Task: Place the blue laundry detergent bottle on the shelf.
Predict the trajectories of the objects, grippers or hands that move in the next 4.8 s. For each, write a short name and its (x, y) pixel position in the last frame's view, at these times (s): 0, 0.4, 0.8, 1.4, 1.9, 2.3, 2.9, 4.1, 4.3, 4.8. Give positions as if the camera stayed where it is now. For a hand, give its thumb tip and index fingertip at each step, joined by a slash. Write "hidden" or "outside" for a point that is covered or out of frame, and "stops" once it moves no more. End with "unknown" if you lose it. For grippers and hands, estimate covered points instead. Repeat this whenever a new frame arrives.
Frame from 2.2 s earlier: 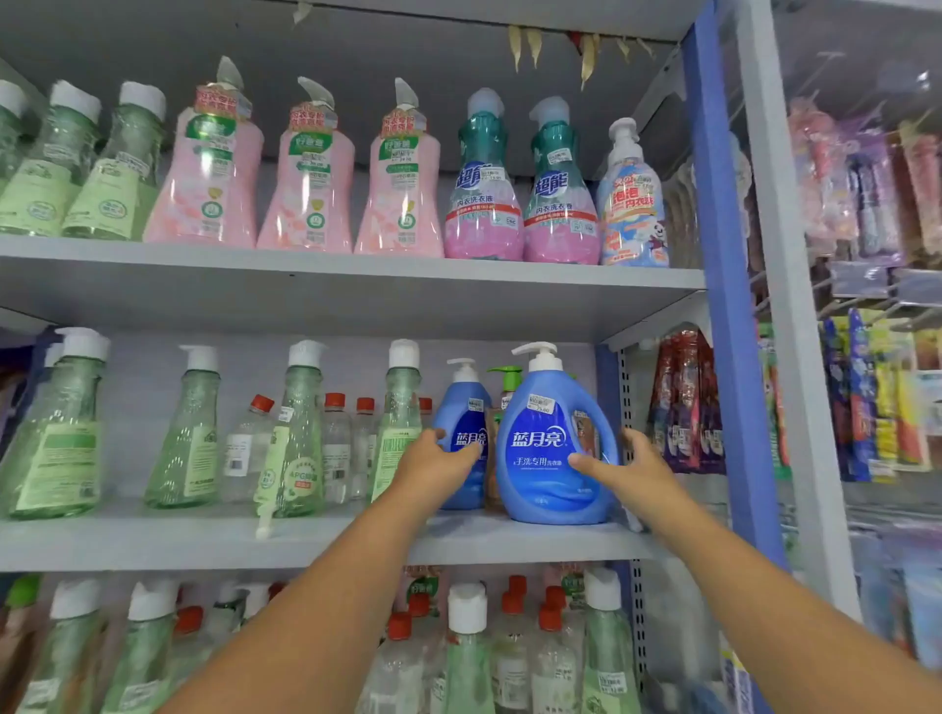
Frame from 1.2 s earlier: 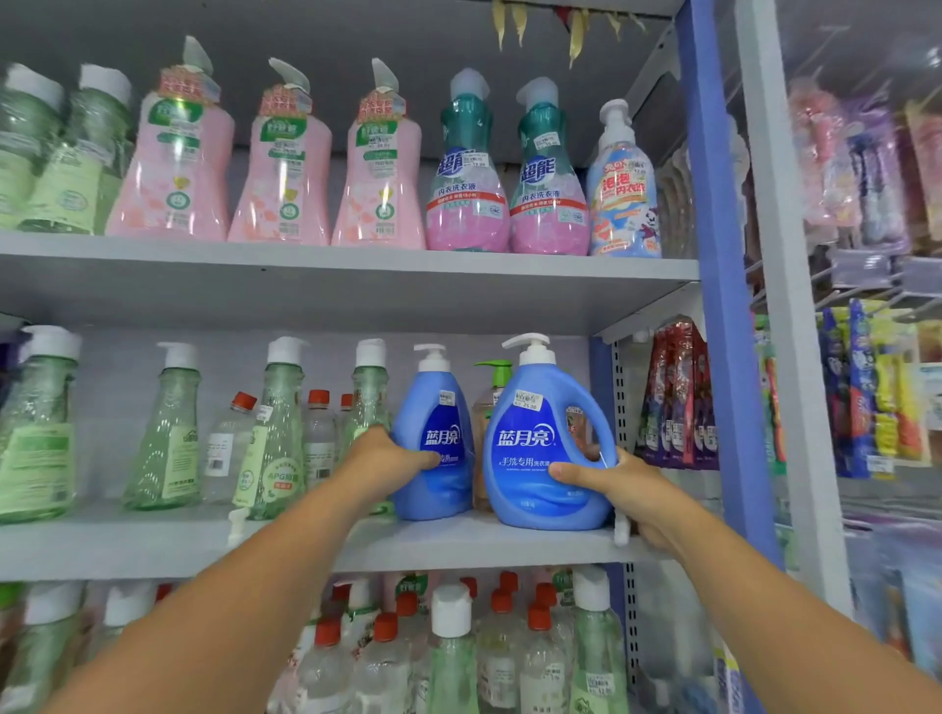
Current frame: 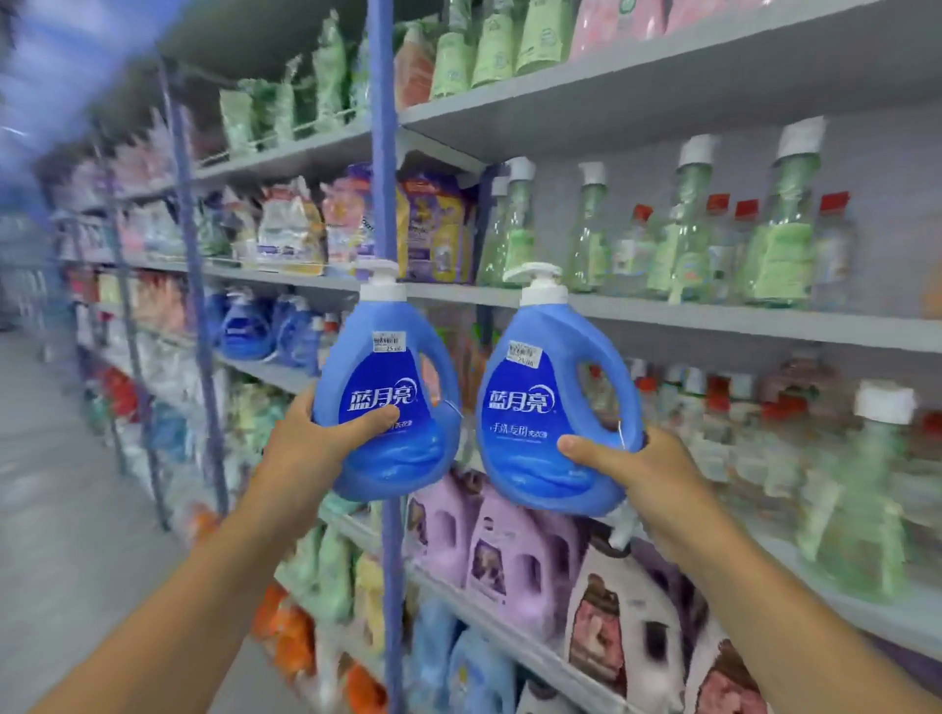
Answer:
blue pump detergent bottle: (386, 397) (122, 413) (140, 391) (212, 345) (268, 341) (278, 338) (268, 325) stops
blue pump detergent bottle: (556, 408) (333, 409) (287, 396) (307, 360) (318, 359) (329, 359) stops
left hand: (393, 413)/(360, 388) (131, 425)/(123, 398) (146, 400)/(135, 387) (219, 353)/(212, 343) (271, 353)/(268, 342) (271, 346)/(281, 339) (232, 330)/(241, 323) (251, 323)/(259, 319) (273, 307)/(271, 301) (279, 322)/(280, 307)
right hand: (560, 450)/(564, 430) (297, 438)/(325, 420) (253, 407)/(278, 401) (282, 365)/(297, 360) (293, 364)/(311, 358) (309, 365)/(324, 358) (228, 315)/(240, 309) (242, 305)/(255, 307) (240, 308)/(255, 307) (237, 307)/(244, 300)

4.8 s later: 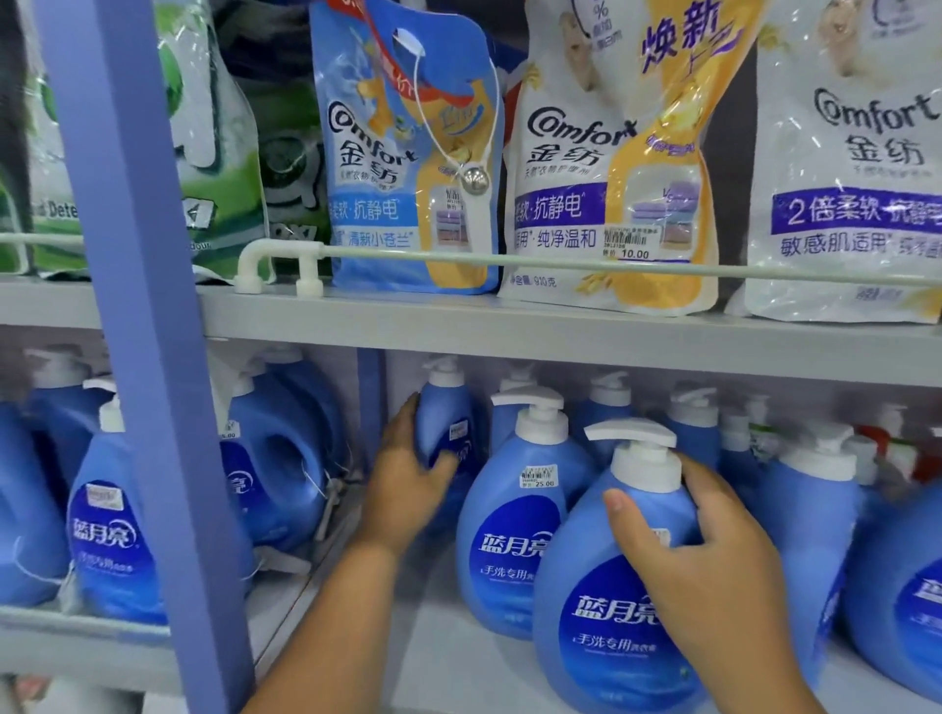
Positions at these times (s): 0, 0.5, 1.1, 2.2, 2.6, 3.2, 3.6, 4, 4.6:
blue pump detergent bottle: (626, 596) (615, 590) (605, 582) (513, 578) (433, 539) (430, 489) stops
blue pump detergent bottle: (520, 533) (520, 533) (520, 533) (435, 451) (452, 403) stops
blue pump detergent bottle: (508, 415) (508, 415) (508, 415) (508, 415) (508, 415) (539, 463) (544, 454) (540, 450) (526, 427)
left hand: (456, 448)/(429, 394) (412, 454)/(389, 411) (454, 429)/(426, 412) (413, 476)/(375, 417) (422, 529)/(398, 469) (445, 542)/(361, 456) (438, 542)/(370, 460) (439, 540)/(376, 459) (409, 502)/(353, 451)
right hand: (622, 500)/(642, 452) (612, 498)/(625, 452) (604, 493)/(617, 447) (502, 476)/(524, 436) (529, 414)/(524, 419) (543, 388)/(547, 389) (538, 360)/(549, 370) (502, 405)/(552, 374) (473, 429)/(491, 419)

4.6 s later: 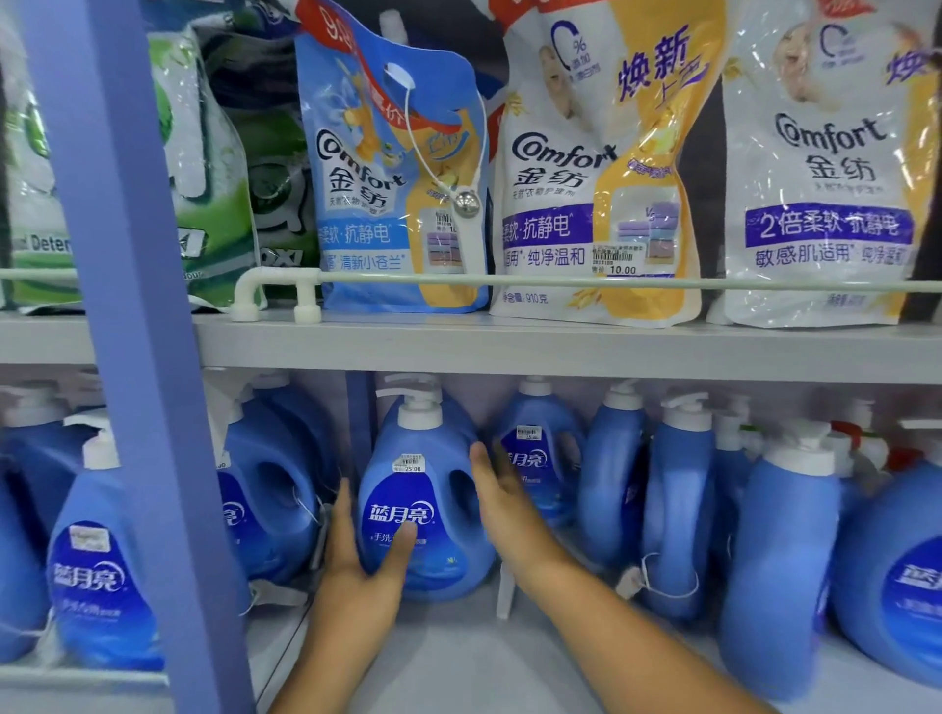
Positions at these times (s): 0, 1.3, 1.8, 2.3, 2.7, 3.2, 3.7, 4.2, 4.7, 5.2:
blue pump detergent bottle: (780, 567) (780, 567) (780, 567) (780, 567) (906, 601) (860, 603) (592, 530) (569, 520) stops
blue pump detergent bottle: (424, 508) (422, 510) (422, 509) (410, 445) stops
blue pump detergent bottle: (612, 483) (571, 504) (550, 481) (526, 433) stops
blue pump detergent bottle: (679, 515) (679, 515) (679, 515) (679, 515) (697, 503) (651, 637) (450, 593) (439, 551) (435, 555) (425, 555)
left hand: (408, 524)/(347, 475) (382, 524)/(369, 505) (423, 557)/(364, 492) (448, 542)/(417, 499) (691, 518)/(662, 529) (591, 655)/(605, 685) (552, 639)/(513, 666) (490, 585)/(365, 492) (497, 595)/(353, 496) (328, 503)/(379, 503)
right hand: (468, 446)/(483, 435) (553, 402)/(575, 390) (508, 472)/(592, 431) (586, 497)/(592, 460) (786, 536)/(801, 481) (756, 596)/(788, 464) (577, 601)/(598, 516) (524, 545)/(609, 426) (537, 547)/(609, 434) (619, 433)/(574, 461)

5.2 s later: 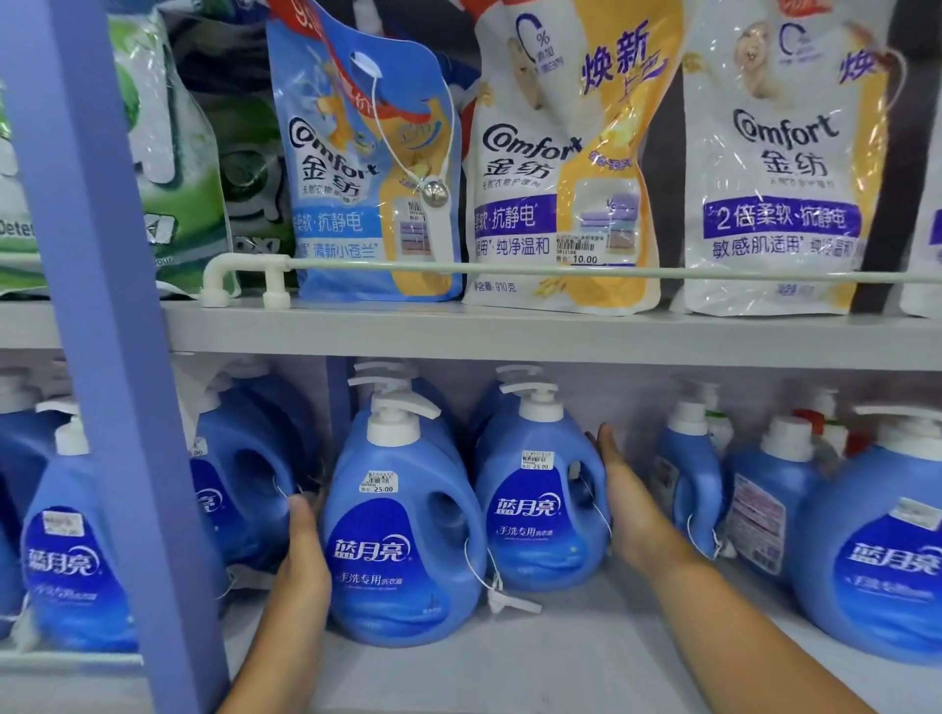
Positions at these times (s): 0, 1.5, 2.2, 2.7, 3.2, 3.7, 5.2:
blue pump detergent bottle: (542, 498) (538, 501) (539, 500) (538, 496) (522, 437) stops
blue pump detergent bottle: (880, 556) (880, 556) (880, 556) (880, 556) (880, 556) (889, 550) (539, 530)
blue pump detergent bottle: (400, 537) (406, 540) (409, 542) (404, 537) (380, 534) stops
left hand: (305, 488)/(357, 489) (289, 464)/(332, 466) (295, 464)/(340, 475) (395, 531)/(337, 462) (355, 529)/(324, 484) (361, 524)/(321, 491) (339, 513)/(317, 494)
right hand: (591, 420)/(549, 448) (583, 395)/(555, 426) (594, 412)/(551, 433) (526, 515)/(558, 469) (385, 586)/(444, 504) (876, 453)/outside (502, 592)/(612, 473)

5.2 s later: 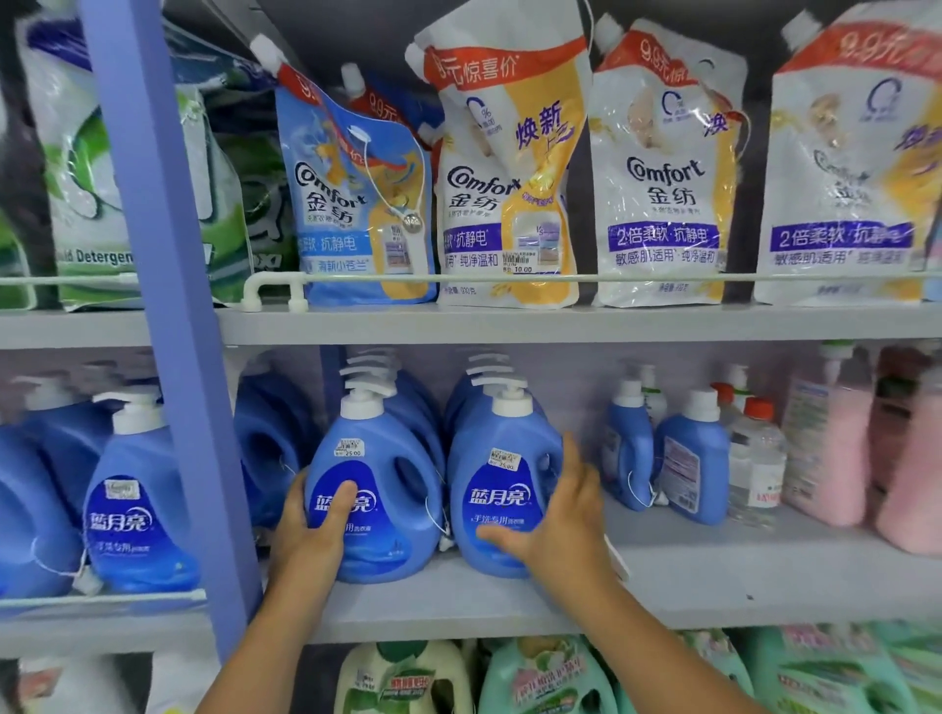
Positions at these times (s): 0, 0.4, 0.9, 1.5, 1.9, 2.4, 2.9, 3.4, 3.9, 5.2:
small blue capped detergent bottle: (627, 453) (627, 453) (627, 453) (627, 453) (627, 453) (640, 447) (619, 468) (702, 492) (646, 470) (688, 441)
small blue capped detergent bottle: (692, 465) (692, 465) (692, 465) (692, 465) (692, 465) (689, 459) (714, 486) (781, 502) (784, 508) (667, 492)
left hand: (342, 477)/(323, 463) (341, 478)/(320, 462) (332, 476)/(326, 467) (336, 475)/(327, 466) (380, 504)/(315, 465) (667, 489)/(669, 474) (625, 474)/(622, 485) (710, 485)/(706, 474) (677, 473)/(621, 436) (616, 437)/(595, 440)
right hand: (476, 530)/(560, 436) (480, 549)/(568, 439) (580, 381)/(575, 408) (549, 386)/(517, 421) (515, 503)/(541, 453) (688, 445)/(715, 425) (726, 480)/(735, 466) (797, 499)/(813, 491) (793, 506)/(757, 432) (668, 502)/(690, 441)

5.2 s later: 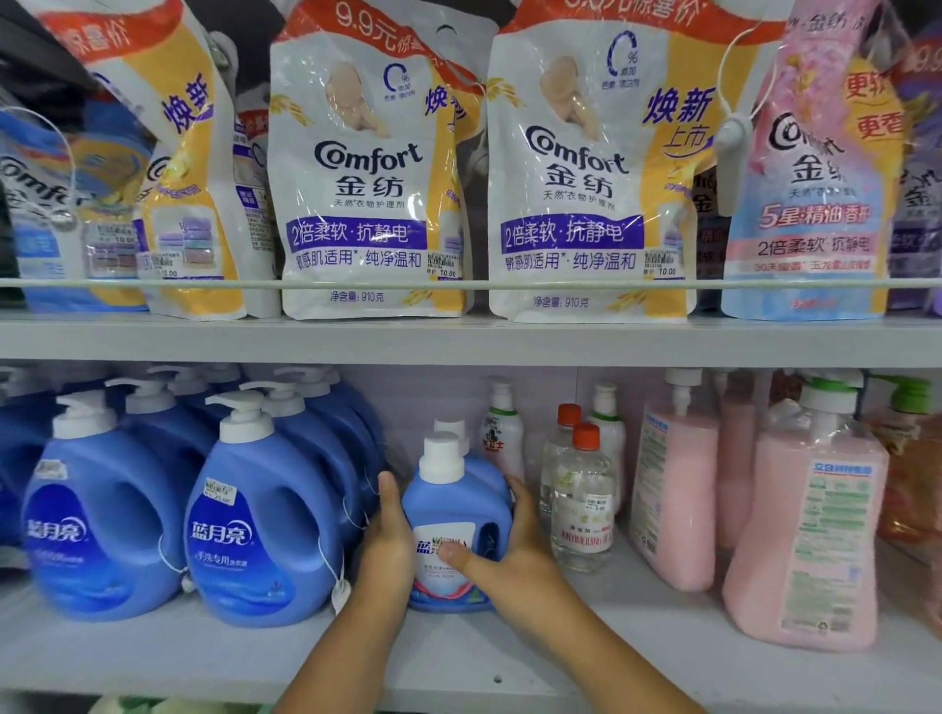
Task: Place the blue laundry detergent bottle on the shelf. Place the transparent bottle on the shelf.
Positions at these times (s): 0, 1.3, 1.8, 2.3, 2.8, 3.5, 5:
clear bottle with red cap: (583, 504) (528, 566) (513, 565) (540, 577) outside outside hidden
clear bottle with red cap: (561, 449) (565, 463) (601, 536) (713, 656) hidden hidden hidden
left hand: (375, 470)/(407, 469) (593, 620)/(514, 518) (570, 614)/(509, 526) (596, 630)/(545, 563) outside unknown
right hand: (442, 550)/(488, 478) (532, 438)/(577, 405) (573, 486)/(604, 419) (655, 667)/(701, 597) unknown

